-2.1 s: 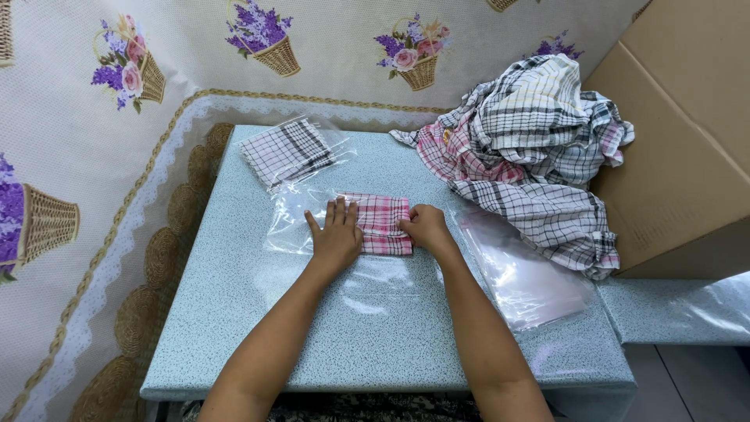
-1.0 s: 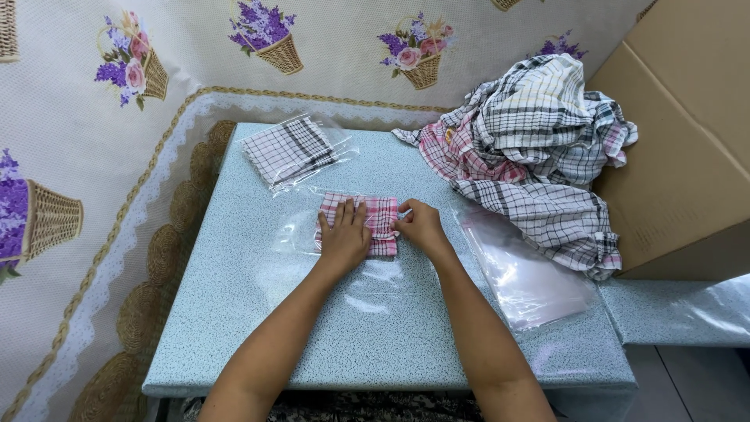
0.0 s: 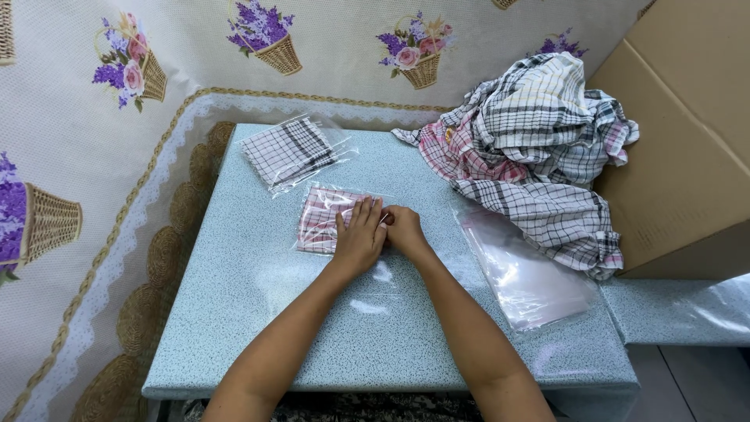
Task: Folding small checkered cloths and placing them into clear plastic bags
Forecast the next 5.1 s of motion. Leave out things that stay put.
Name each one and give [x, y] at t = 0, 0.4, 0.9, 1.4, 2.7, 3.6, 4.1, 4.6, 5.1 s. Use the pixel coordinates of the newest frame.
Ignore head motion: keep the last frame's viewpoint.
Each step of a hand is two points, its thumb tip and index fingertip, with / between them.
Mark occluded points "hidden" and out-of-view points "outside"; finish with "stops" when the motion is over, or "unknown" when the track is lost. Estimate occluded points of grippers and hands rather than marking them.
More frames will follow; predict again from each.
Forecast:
pink checkered cloth: [340, 223] [343, 225] [366, 235] [373, 240] [359, 240] [363, 233] [357, 232] [357, 232] [368, 227]
clear plastic bag: [343, 223] [348, 225] [368, 232] [375, 234] [363, 235] [367, 232] [364, 231] [364, 231] [371, 227]
bagged black-and-white checkered cloth: [291, 151] [291, 151] [291, 151] [291, 151] [291, 151] [291, 151] [291, 149] [292, 144] [284, 132]
left hand: [383, 225]/[381, 200] [360, 226]/[351, 206] [355, 232]/[337, 227] [386, 244]/[363, 219] [344, 215]/[332, 208] [360, 221]/[353, 201] [272, 193]/[266, 183] [293, 185]/[291, 175] [347, 216]/[334, 217]
right hand: [380, 224]/[379, 216] [386, 224]/[385, 217] [415, 213]/[406, 211] [417, 213]/[404, 203] [401, 214]/[410, 217] [369, 227]/[376, 205] [367, 227]/[375, 206] [370, 224]/[379, 201] [395, 222]/[407, 217]

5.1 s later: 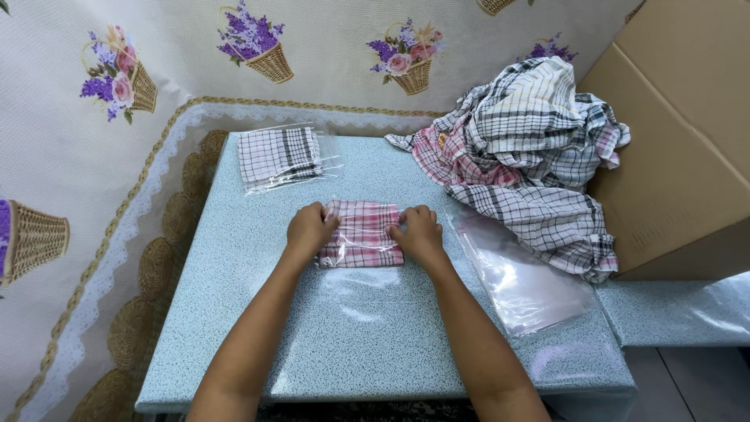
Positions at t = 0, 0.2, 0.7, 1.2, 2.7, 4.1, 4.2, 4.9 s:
pink checkered cloth: [362, 234] [354, 215] [296, 177] [269, 128] [276, 148] stops
clear plastic bag: [366, 234] [358, 215] [304, 177] [281, 130] [285, 148] stops
black-and-white checkered cloth: [545, 223] [545, 223] [545, 223] [545, 223] [545, 223] [394, 250] [395, 245] [393, 230]
left hand: [342, 223]/[328, 225] [330, 195]/[320, 196] [269, 158]/[263, 151] [235, 136]/[237, 128] [251, 176]/[239, 158] [379, 211]/[379, 205] [366, 206]/[366, 203] [269, 162]/[273, 157]
right hand: [390, 229]/[401, 223] [382, 218]/[412, 194] [342, 182]/[371, 176] [349, 149]/[355, 131] [326, 186]/[332, 164] [395, 199]/[393, 193] [414, 193]/[412, 188] [509, 177]/[502, 177]

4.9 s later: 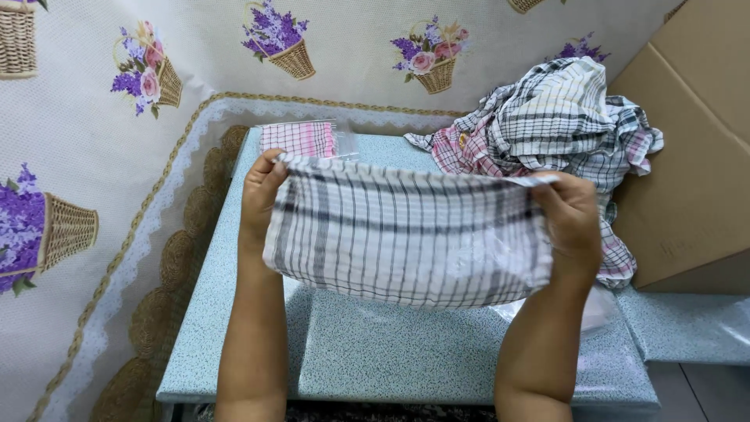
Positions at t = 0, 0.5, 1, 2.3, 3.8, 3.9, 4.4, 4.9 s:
black-and-white checkered cloth: [408, 234] [391, 241] [395, 252] [404, 245] [395, 233] [366, 225] [380, 195] [361, 212]
left hand: [289, 166]/[292, 160] [316, 179]/[316, 174] [357, 214]/[360, 205] [355, 231]/[356, 221] [342, 195]/[335, 191] [321, 188]/[309, 182] [297, 209]/[296, 197] [285, 231]/[293, 223]
right hand: [531, 187]/[523, 186] [476, 185]/[475, 173] [425, 225]/[416, 202] [392, 197]/[389, 186] [371, 250]/[365, 215] [401, 241]/[391, 222] [463, 225]/[453, 217] [428, 228]/[429, 212]

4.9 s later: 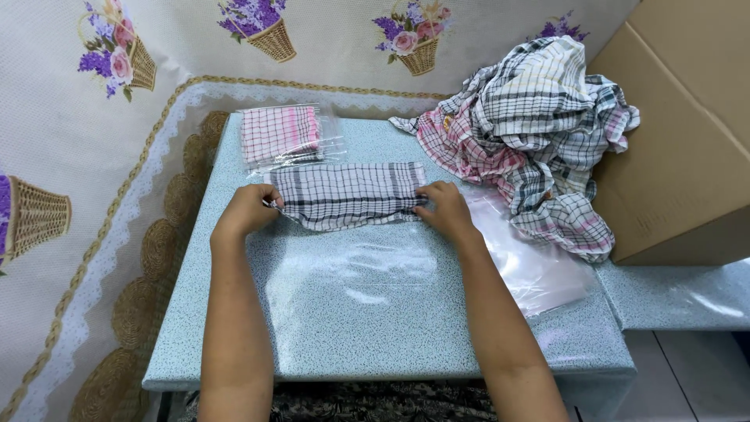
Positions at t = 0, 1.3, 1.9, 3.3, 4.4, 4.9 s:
black-and-white checkered cloth: [349, 196] [351, 206] [351, 206] [340, 193] [362, 209] [358, 208]
left hand: [272, 216]/[280, 207] [274, 221]/[277, 213] [272, 220]/[277, 212] [263, 191]/[245, 184] [281, 252]/[288, 240] [365, 219]/[364, 217]
right hand: [417, 210]/[417, 194] [430, 216]/[419, 224] [426, 210]/[425, 208] [429, 208]/[425, 200] [452, 235]/[445, 228] [437, 237]/[429, 229]

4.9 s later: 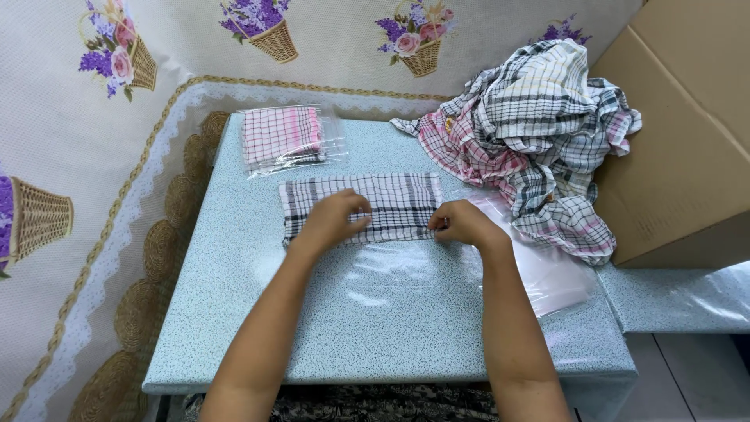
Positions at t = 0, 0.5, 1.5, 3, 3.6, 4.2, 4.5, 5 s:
black-and-white checkered cloth: [362, 209] [364, 210] [365, 211] [360, 215] [342, 215] stops
left hand: [368, 220]/[368, 218] [392, 236]/[393, 234] [387, 224]/[368, 197] [384, 220]/[381, 201] [393, 194]/[377, 190] [352, 204]/[340, 176] [355, 197]/[360, 177] [368, 189]/[369, 187]
right hand: [440, 239]/[433, 231] [445, 241]/[441, 232] [390, 213]/[402, 190] [433, 198]/[441, 200] [407, 181]/[406, 171] [396, 216]/[392, 207] [382, 234]/[377, 229] [377, 261]/[375, 241]

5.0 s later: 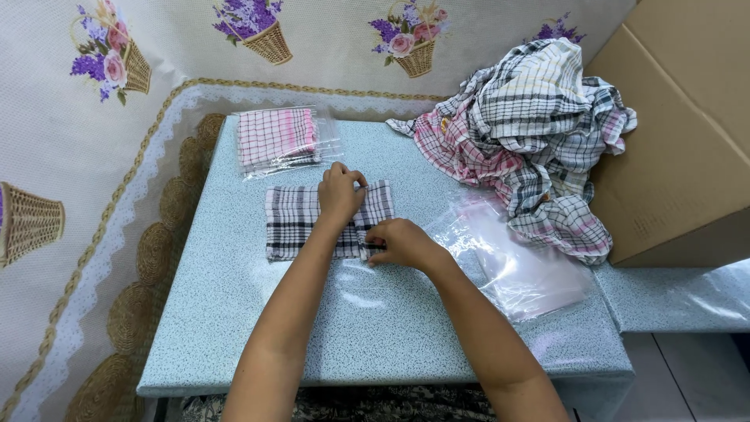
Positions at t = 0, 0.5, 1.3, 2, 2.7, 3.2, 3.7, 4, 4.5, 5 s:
black-and-white checkered cloth: [330, 220] [331, 221] [348, 225] [352, 228] [350, 225] [347, 224] [340, 214] [343, 220] [353, 231] [340, 223]
left hand: [361, 191]/[362, 189] [371, 186]/[373, 176] [382, 218]/[367, 195] [357, 201]/[355, 187] [387, 183]/[385, 182] [369, 193]/[367, 184] [380, 206]/[373, 186] [386, 233]/[374, 208] [391, 232]/[378, 210] [380, 219]/[365, 198]
right hand: [371, 263]/[368, 242] [370, 252]/[372, 244] [389, 203]/[400, 183] [383, 211]/[389, 200] [398, 239]/[403, 232] [372, 248]/[374, 241] [408, 198]/[406, 185] [409, 218]/[412, 199] [392, 201]/[405, 180] [379, 217]/[387, 196]

